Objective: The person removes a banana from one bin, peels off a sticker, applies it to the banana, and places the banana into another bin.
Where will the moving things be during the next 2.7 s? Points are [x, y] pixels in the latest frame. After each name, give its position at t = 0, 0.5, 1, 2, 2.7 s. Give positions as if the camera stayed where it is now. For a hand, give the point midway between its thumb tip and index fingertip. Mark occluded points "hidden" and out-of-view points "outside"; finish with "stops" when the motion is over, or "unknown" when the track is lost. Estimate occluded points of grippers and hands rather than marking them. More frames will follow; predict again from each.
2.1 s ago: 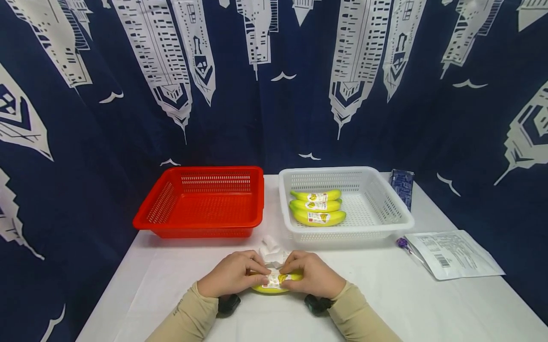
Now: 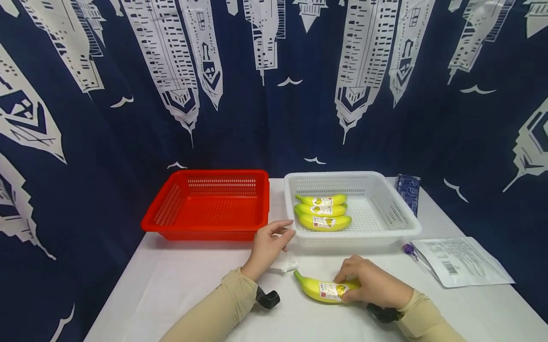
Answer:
yellow banana with sticker: [328, 291] [329, 291] [336, 216] [320, 223] hidden
right hand: [344, 294] [345, 295] [349, 225] [338, 230] unknown

